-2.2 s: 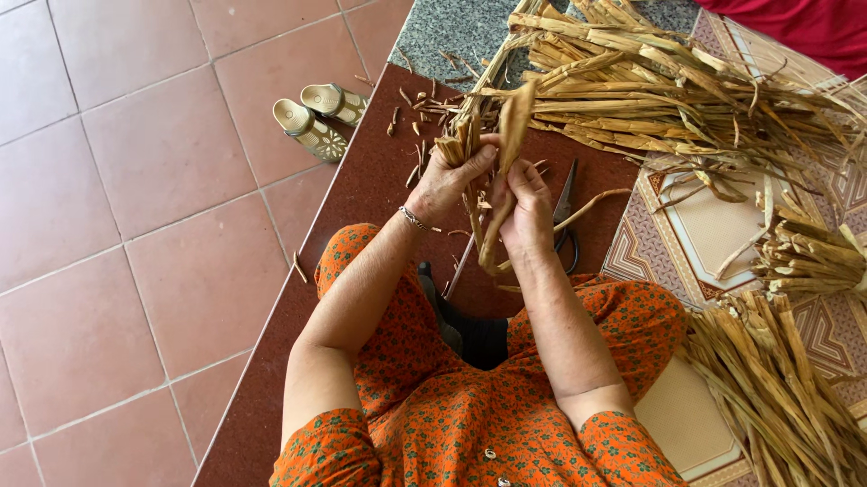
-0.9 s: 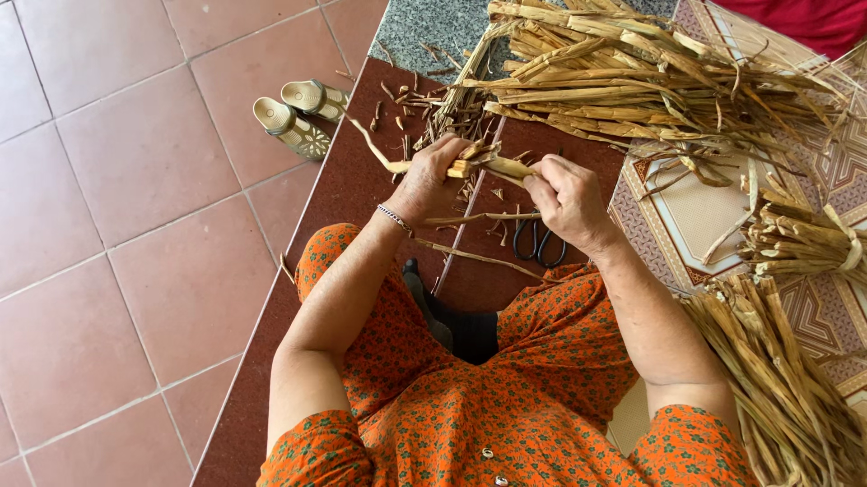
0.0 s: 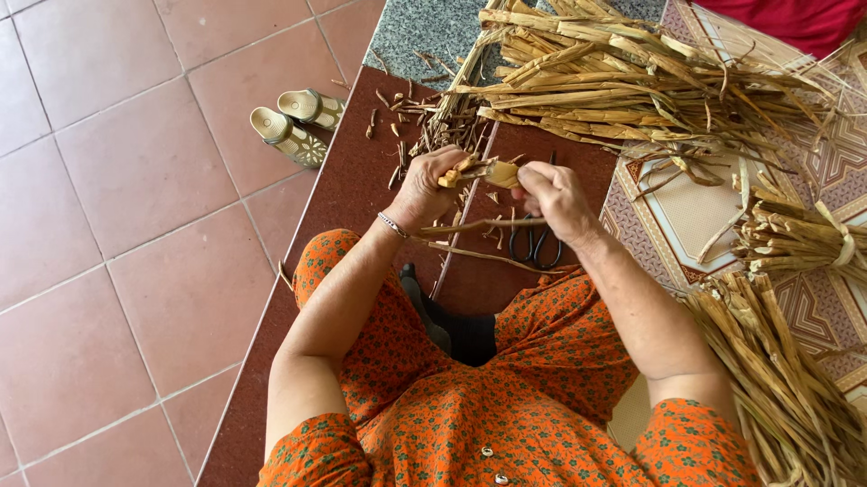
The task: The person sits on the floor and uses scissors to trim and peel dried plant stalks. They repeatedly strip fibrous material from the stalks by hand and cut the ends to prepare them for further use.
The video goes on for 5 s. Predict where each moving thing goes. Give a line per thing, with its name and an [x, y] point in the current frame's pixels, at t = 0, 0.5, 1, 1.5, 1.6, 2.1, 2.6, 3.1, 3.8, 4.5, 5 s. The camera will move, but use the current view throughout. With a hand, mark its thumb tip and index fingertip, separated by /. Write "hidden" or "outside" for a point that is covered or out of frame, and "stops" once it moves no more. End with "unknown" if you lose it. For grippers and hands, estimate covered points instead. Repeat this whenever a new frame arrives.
handful of dried stalks: [461, 172] [441, 152] [453, 168] [450, 163] [450, 165] [456, 172] [450, 167] [457, 175] [447, 160] [449, 165] [451, 172]
left hand: [471, 180]/[474, 163] [463, 166]/[466, 167] [472, 177]/[474, 166] [472, 174]/[475, 171] [473, 174]/[477, 171] [478, 181]/[480, 179] [472, 186]/[484, 184] [473, 187]/[472, 188] [462, 171]/[462, 170] [468, 176]/[464, 178] [471, 182]/[472, 175]
right hand: [522, 173]/[519, 184] [508, 176]/[515, 155] [512, 184]/[506, 189] [478, 202]/[487, 159] [477, 199]/[486, 159] [483, 177]/[485, 173] [575, 129]/[569, 120] [542, 172]/[538, 151] [516, 192]/[519, 186] [512, 194]/[518, 189] [510, 194]/[515, 191]

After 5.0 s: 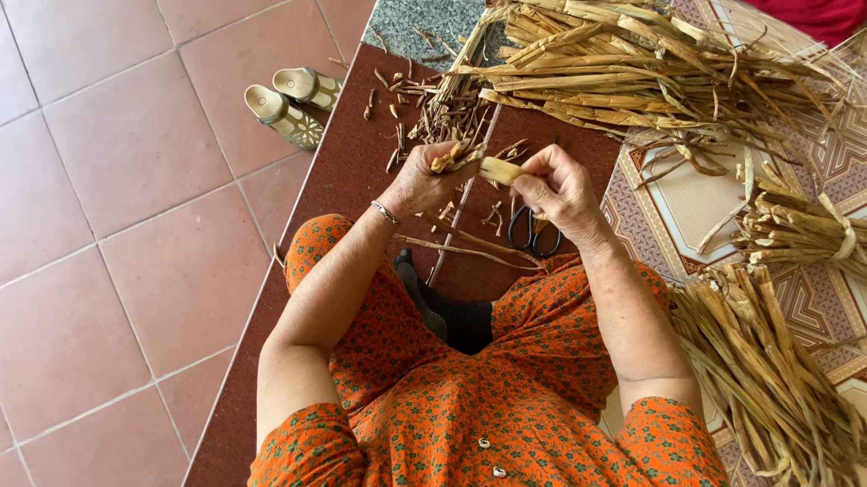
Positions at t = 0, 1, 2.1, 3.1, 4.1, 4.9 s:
right hand: [517, 182]/[522, 180] [484, 200]/[485, 170] [598, 167]/[599, 127] [540, 169]/[533, 183] [487, 191]/[490, 153] [488, 176]/[485, 165]

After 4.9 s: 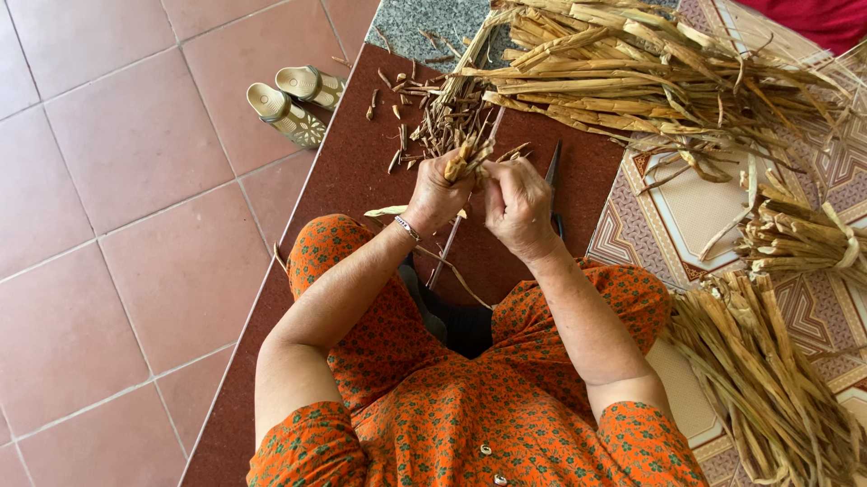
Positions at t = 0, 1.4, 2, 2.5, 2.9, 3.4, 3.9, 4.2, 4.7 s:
handful of dried stalks: [465, 160] [341, 115] [485, 162] [470, 152] [465, 139] [453, 125] stops
black-handled scissors: [550, 192] [550, 192] [550, 192] [550, 192] [546, 211] [547, 211] [482, 218] [471, 218] [484, 212]
left hand: [475, 171]/[478, 162] [351, 122]/[353, 122] [496, 174]/[503, 143] [494, 159]/[495, 167] [496, 153]/[498, 152] [478, 133]/[485, 123] [474, 130]/[479, 129] [480, 140]/[483, 144] [476, 141]/[481, 144]
right hand: [489, 176]/[487, 166] [562, 186]/[562, 159] [505, 168]/[518, 148] [521, 159]/[524, 136] [536, 241]/[557, 220] [539, 221]/[567, 202] [500, 233]/[514, 192] [486, 226]/[503, 181] [492, 219]/[505, 190]

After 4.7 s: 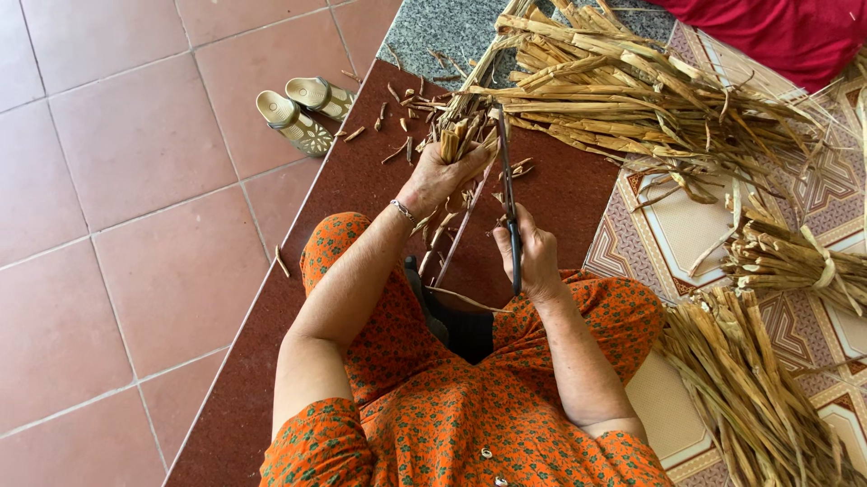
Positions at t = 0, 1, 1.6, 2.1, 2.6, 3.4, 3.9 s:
handful of dried stalks: [462, 138] [377, 118] [395, 138] [445, 149] [443, 158] [444, 153] [436, 147]
black-handled scissors: [509, 207] [543, 209] [541, 217] stops
single long dried stalk: hidden hidden [568, 139] [522, 160] [538, 159] [517, 159] [531, 201]
left hand: [485, 153]/[489, 157] [398, 118]/[398, 119] [425, 146]/[421, 131] [442, 163]/[457, 119] [450, 170]/[449, 158] [466, 169]/[465, 166] [459, 159]/[460, 153]
right hand: [498, 228]/[510, 201] [551, 210]/[553, 212] [553, 131]/[553, 125] [504, 159]/[502, 151] [524, 158]/[528, 141] [527, 161]/[526, 157] [495, 199]/[499, 194]

